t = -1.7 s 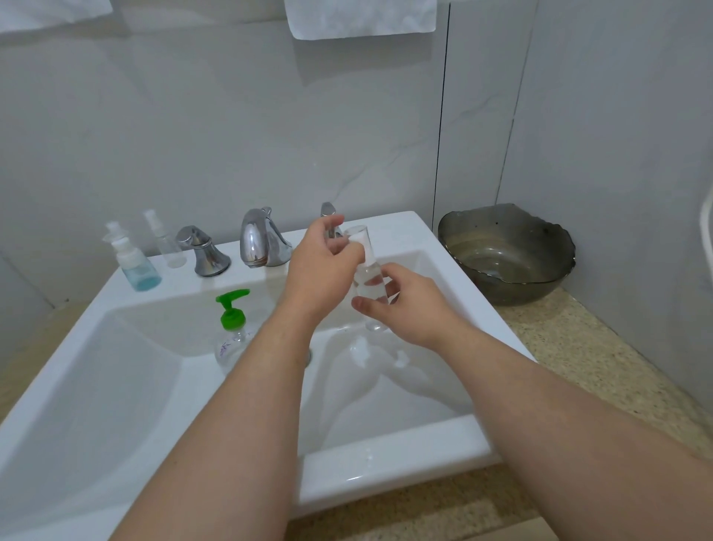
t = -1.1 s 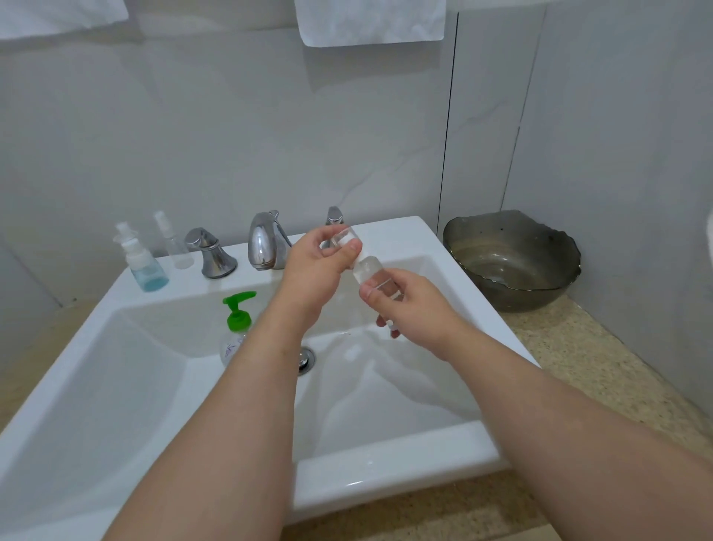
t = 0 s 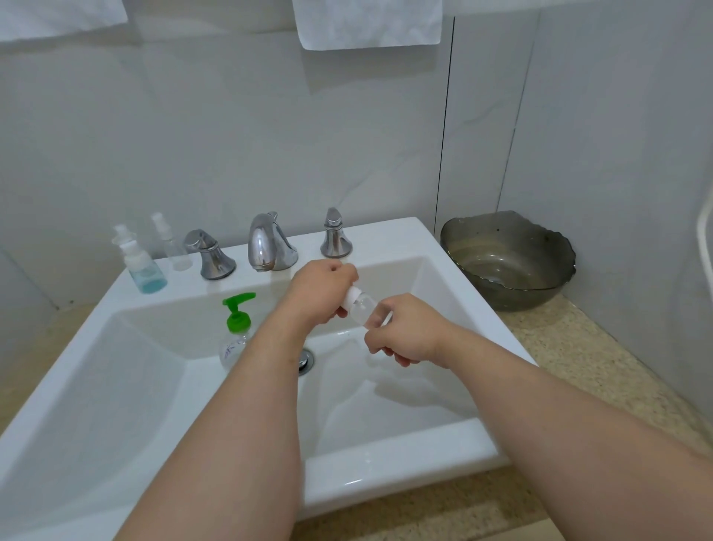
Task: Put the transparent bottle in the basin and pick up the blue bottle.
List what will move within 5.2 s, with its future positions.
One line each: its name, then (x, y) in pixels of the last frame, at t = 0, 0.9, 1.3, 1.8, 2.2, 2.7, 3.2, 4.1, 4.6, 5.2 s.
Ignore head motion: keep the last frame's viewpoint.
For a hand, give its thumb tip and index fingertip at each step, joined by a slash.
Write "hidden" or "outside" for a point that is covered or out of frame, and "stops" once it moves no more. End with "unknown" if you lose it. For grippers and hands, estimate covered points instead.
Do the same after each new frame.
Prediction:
transparent bottle with white pump: (368, 309) (403, 254) (511, 228) (526, 241) (525, 256) (524, 247) stops
small blue bottle: (147, 277) (147, 277) (147, 277) (147, 277) (147, 277) (147, 277) (147, 277) (284, 253) (372, 238) (356, 278)
white spray cap: (133, 252) (133, 252) (133, 252) (133, 252) (133, 252) (133, 252) (133, 252) (132, 253) (339, 220) hidden
left hand: (351, 273)/(348, 288) (320, 222)/(343, 255) (400, 253)/(410, 282) (394, 253)/(404, 284) (390, 252)/(401, 283) (347, 254)/(363, 270) (335, 312)/(339, 315) (144, 264)/(119, 242) (346, 228)/(329, 188) (329, 257)/(321, 271)
right hand: (374, 345)/(373, 337) (384, 242)/(391, 260) (497, 217)/(518, 208) (523, 236)/(538, 215) (524, 227)/(554, 196) (426, 214)/(410, 219) (387, 270)/(370, 277) (321, 306)/(309, 316) (370, 231)/(338, 245) (352, 257)/(343, 264)

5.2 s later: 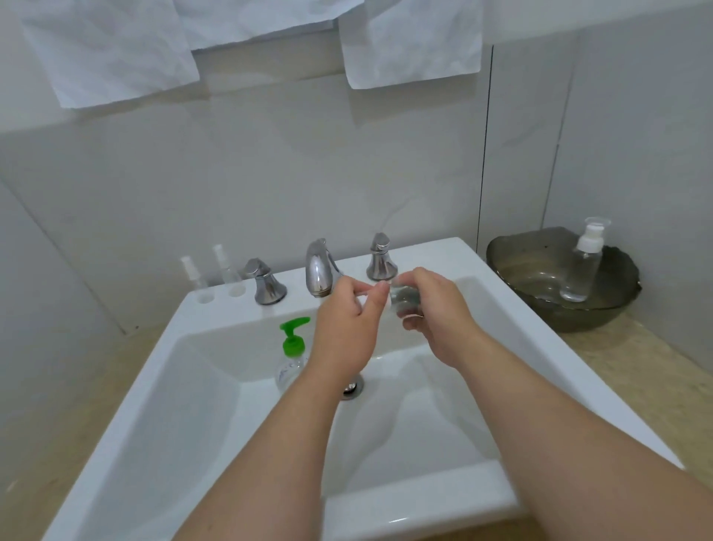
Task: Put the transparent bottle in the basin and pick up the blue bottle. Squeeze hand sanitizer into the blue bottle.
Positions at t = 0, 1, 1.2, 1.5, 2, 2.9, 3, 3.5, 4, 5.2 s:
small blue bottle: (405, 300) (405, 308) (412, 317) (389, 319) (374, 330) (383, 348) (383, 349) (379, 338) (375, 317) (401, 329)
white spray cap: hidden (355, 305) (361, 296) (360, 290) (356, 298) (384, 309) (391, 304) (426, 256) (415, 251) (415, 257)
left hand: (382, 281)/(375, 295) (372, 285)/(368, 296) (372, 292)/(364, 287) (366, 291)/(355, 286) (362, 295)/(351, 290) (388, 313)/(381, 297) (389, 313)/(373, 291) (368, 290)/(375, 306) (390, 317)/(369, 295) (371, 320)/(364, 321)
right hand: (404, 280)/(395, 287) (399, 292)/(395, 296) (412, 310)/(404, 310) (388, 342)/(383, 324) (369, 347)/(374, 337) (391, 296)/(394, 301) (397, 286)/(404, 291) (424, 250)/(435, 230) (408, 247)/(429, 222) (407, 328)/(397, 338)

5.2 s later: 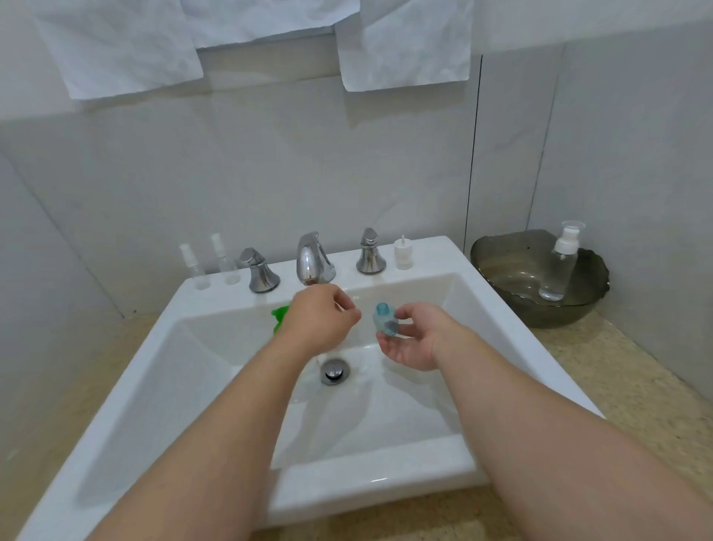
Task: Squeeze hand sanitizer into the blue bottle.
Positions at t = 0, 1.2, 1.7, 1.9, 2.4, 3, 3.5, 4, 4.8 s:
small blue bottle: (387, 320) (345, 339) (340, 337) (337, 337) (341, 342) (345, 350) (344, 351) (341, 356) (347, 357)
hand sanitizer bottle with green pump: (281, 327) (243, 373) (248, 370) (251, 372) (252, 373) (260, 374) stops
left hand: (356, 309)/(350, 310) (294, 306)/(295, 344) (313, 301)/(307, 341) (309, 297)/(311, 349) (314, 302)/(303, 347) (329, 316)/(308, 353) (327, 316)/(308, 352) (323, 322)/(311, 355) (331, 320)/(309, 359)
right hand: (391, 319)/(381, 328) (347, 340)/(341, 344) (343, 327)/(335, 333) (339, 327)/(332, 333) (336, 360)/(335, 341) (336, 371)/(339, 350) (336, 371)/(340, 347) (334, 374)/(339, 351) (342, 376)/(343, 356)

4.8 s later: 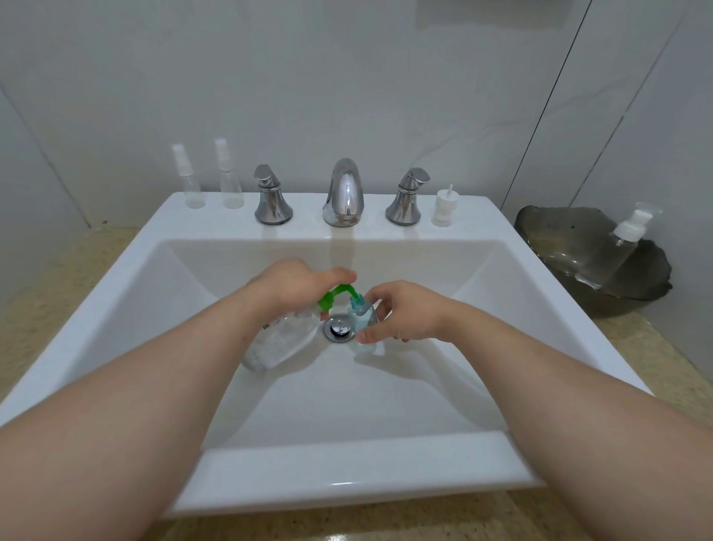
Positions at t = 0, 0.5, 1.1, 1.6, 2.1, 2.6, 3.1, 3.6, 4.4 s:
left hand: (353, 271)/(320, 311) (341, 271)/(322, 307) (347, 270)/(323, 304) (359, 265)/(323, 311) (351, 269)/(319, 309) (341, 270)/(322, 305) (351, 263)/(321, 306) (344, 264)/(321, 305) (336, 270)/(319, 306)

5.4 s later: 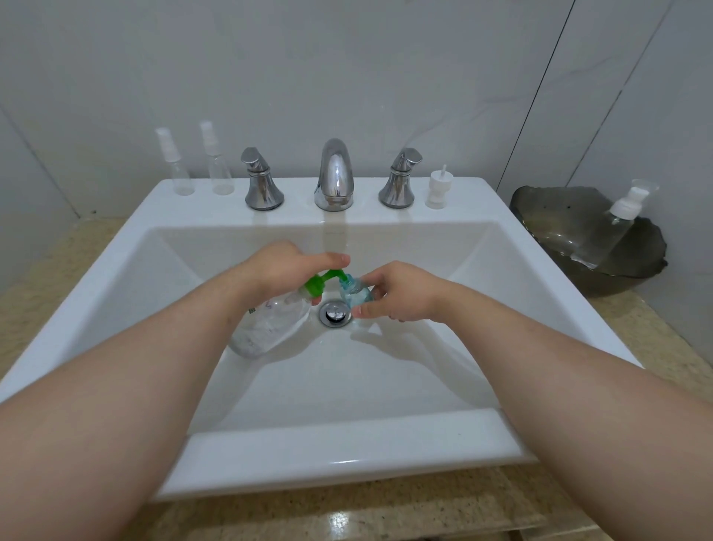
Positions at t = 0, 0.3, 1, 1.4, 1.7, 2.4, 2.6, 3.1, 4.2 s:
small blue bottle: (356, 294) (359, 298) (355, 306) (357, 307) (360, 310) (353, 312) stops
left hand: (349, 256)/(316, 297) (347, 259)/(315, 297) (337, 266)/(317, 295) (354, 261)/(316, 295) (347, 260)/(319, 292) (341, 264)/(321, 291) (339, 266)/(320, 290) (355, 261)/(316, 296) (340, 263)/(320, 290)
right hand: (350, 308)/(347, 294) (353, 314)/(349, 294) (352, 321)/(347, 300) (355, 321)/(350, 305) (358, 327)/(352, 311) (352, 329)/(346, 309) stops

